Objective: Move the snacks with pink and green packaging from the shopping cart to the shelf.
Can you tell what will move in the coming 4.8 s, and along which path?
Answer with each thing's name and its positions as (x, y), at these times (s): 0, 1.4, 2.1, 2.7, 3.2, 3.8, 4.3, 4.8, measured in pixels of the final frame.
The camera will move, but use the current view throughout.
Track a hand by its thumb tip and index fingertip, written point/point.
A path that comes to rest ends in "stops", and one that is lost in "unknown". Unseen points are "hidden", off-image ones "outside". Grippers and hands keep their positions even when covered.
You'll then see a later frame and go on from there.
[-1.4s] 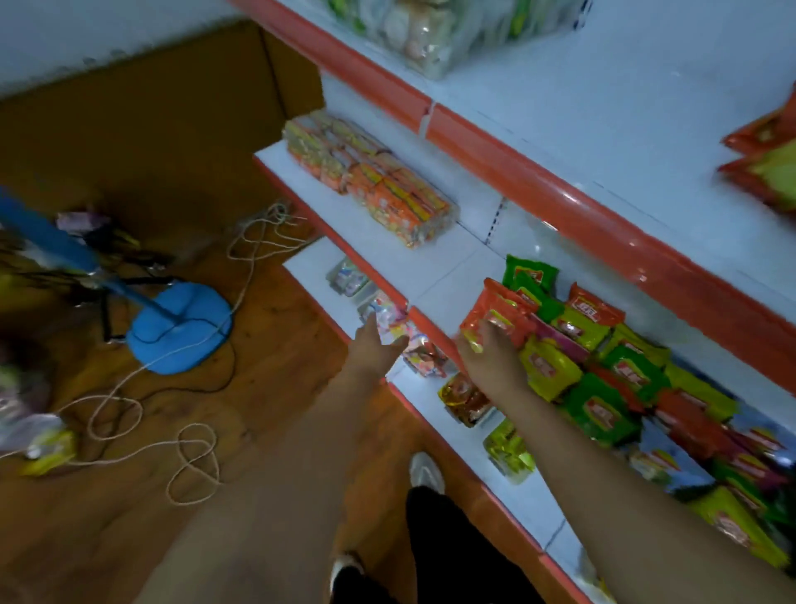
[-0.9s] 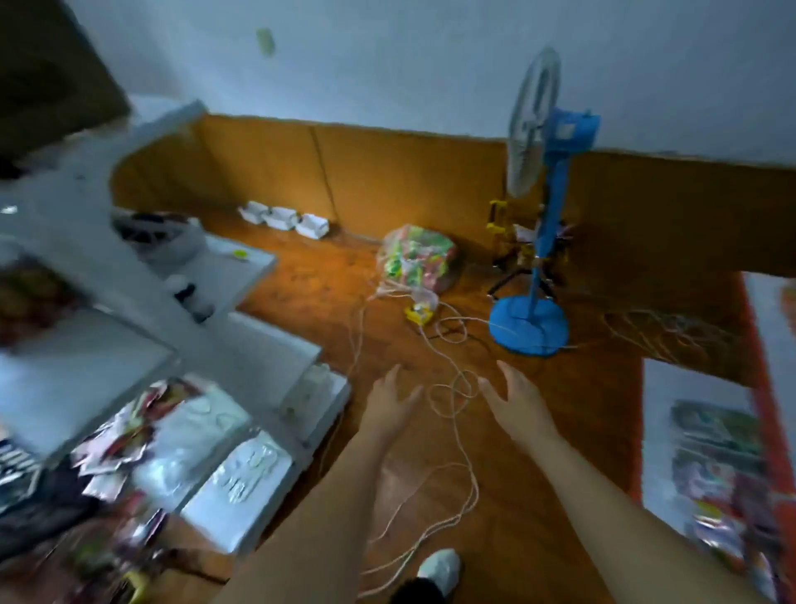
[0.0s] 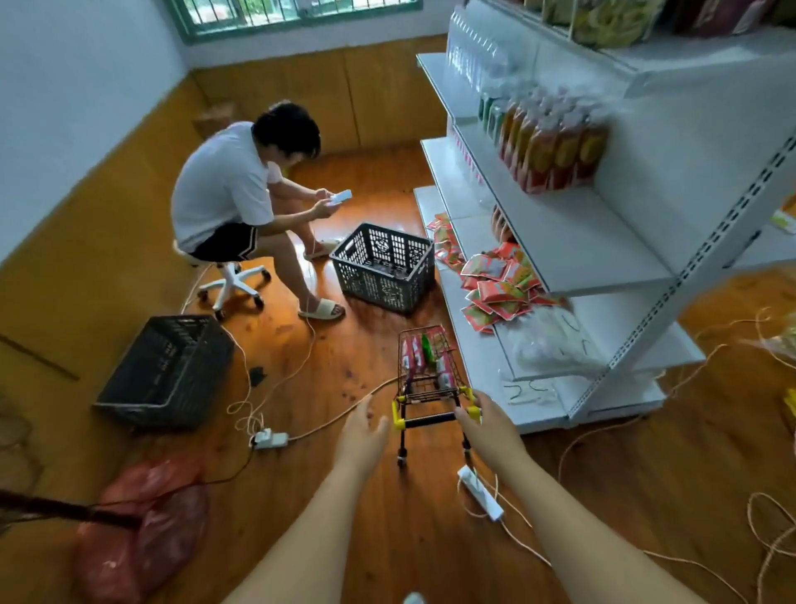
pair of pink Lay's chip bags: (412, 352) (407, 340) (416, 332) (391, 253) (385, 224) outside hidden hidden
left hand: (389, 414)/(373, 393) (417, 360)/(404, 353) (427, 360)/(410, 340) (392, 276)/(392, 272) (410, 249)/(429, 240) outside unknown
right hand: (454, 406)/(471, 389) (416, 352)/(421, 354) (438, 336)/(421, 354) (410, 268)/(408, 274) (422, 276)/(424, 280) outside unknown

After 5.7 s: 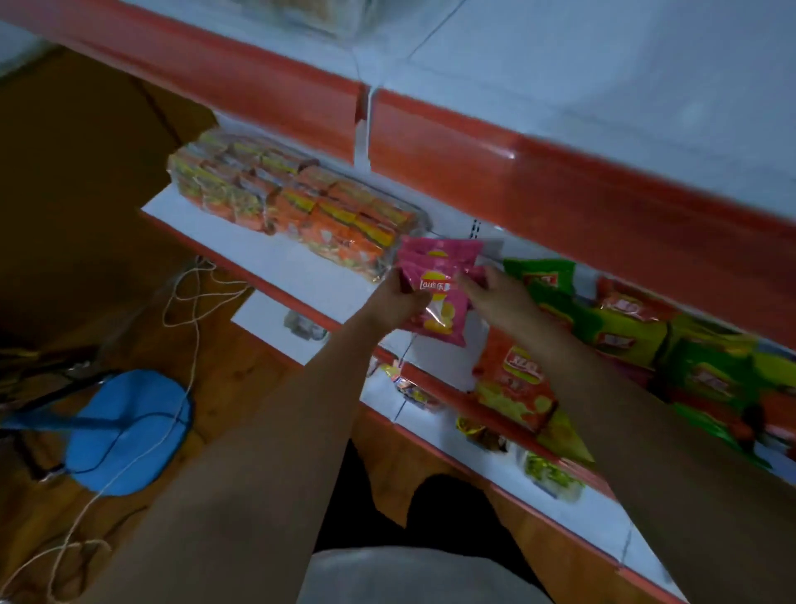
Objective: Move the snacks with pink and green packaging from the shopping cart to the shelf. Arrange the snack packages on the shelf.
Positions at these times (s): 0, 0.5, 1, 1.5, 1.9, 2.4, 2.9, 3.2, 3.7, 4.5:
pair of pink Lay's chip bags: (438, 286) (488, 275) (486, 267) stops
left hand: (426, 302)/(422, 294) (484, 287)/(446, 267) outside unknown

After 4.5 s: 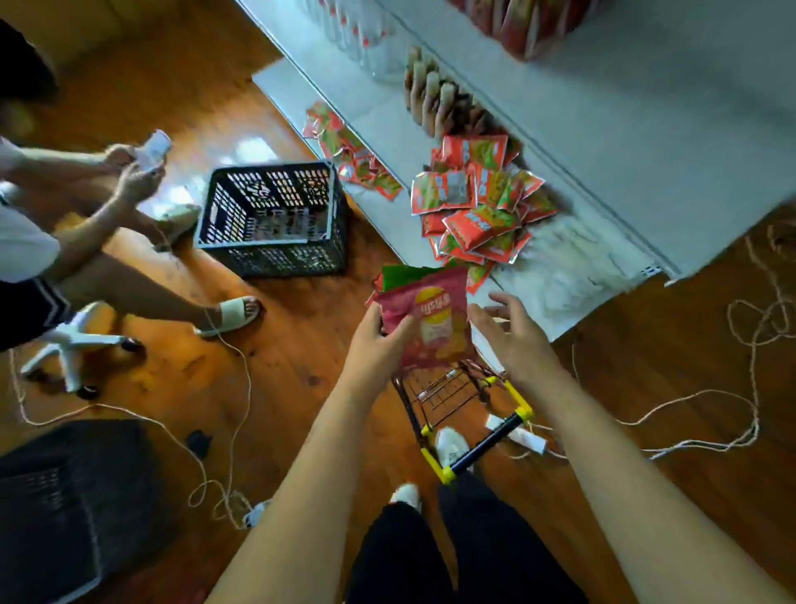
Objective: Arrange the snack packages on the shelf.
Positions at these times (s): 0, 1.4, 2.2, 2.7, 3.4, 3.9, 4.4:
green chip bag: (405, 275) hidden outside outside outside stops
single pink Lay's chip bag: (427, 321) hidden outside outside outside outside outside

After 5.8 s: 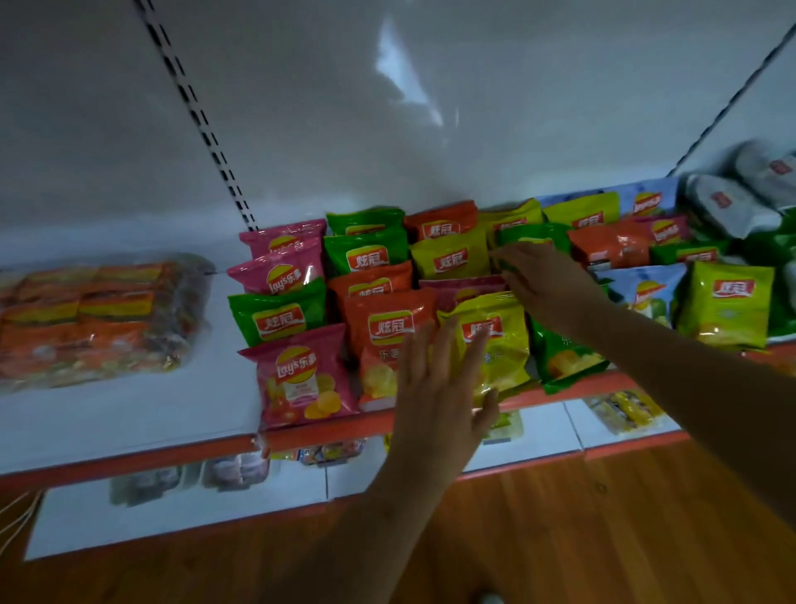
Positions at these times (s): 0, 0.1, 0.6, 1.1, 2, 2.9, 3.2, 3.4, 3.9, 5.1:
light blue Lay's chip bag: (647, 293) (647, 293) (647, 293) (647, 293) (630, 303) (611, 236) (579, 236) (577, 230) (584, 260) (633, 307)
red-orange chip bag: (612, 244) (612, 244) (612, 244) (612, 244) (612, 244) (612, 244) (611, 268) (637, 242) (621, 279) (630, 250)
left hand: (499, 385)/(479, 328) (507, 401)/(500, 342) (510, 375)/(482, 319) (571, 373)/(581, 328) (647, 373)/(645, 336) (614, 256)/(580, 243) (579, 260)/(543, 249) (574, 252)/(550, 246) (582, 282)/(556, 275) (671, 356)/(652, 316)
right hand: (503, 270)/(493, 251) (493, 268)/(484, 247) (551, 229)/(546, 241) (564, 271)/(567, 273) (643, 293)/(637, 269) (660, 219)/(645, 206) (610, 267)/(606, 233) (643, 232)/(640, 225) (645, 232)/(623, 197) (636, 274)/(631, 273)

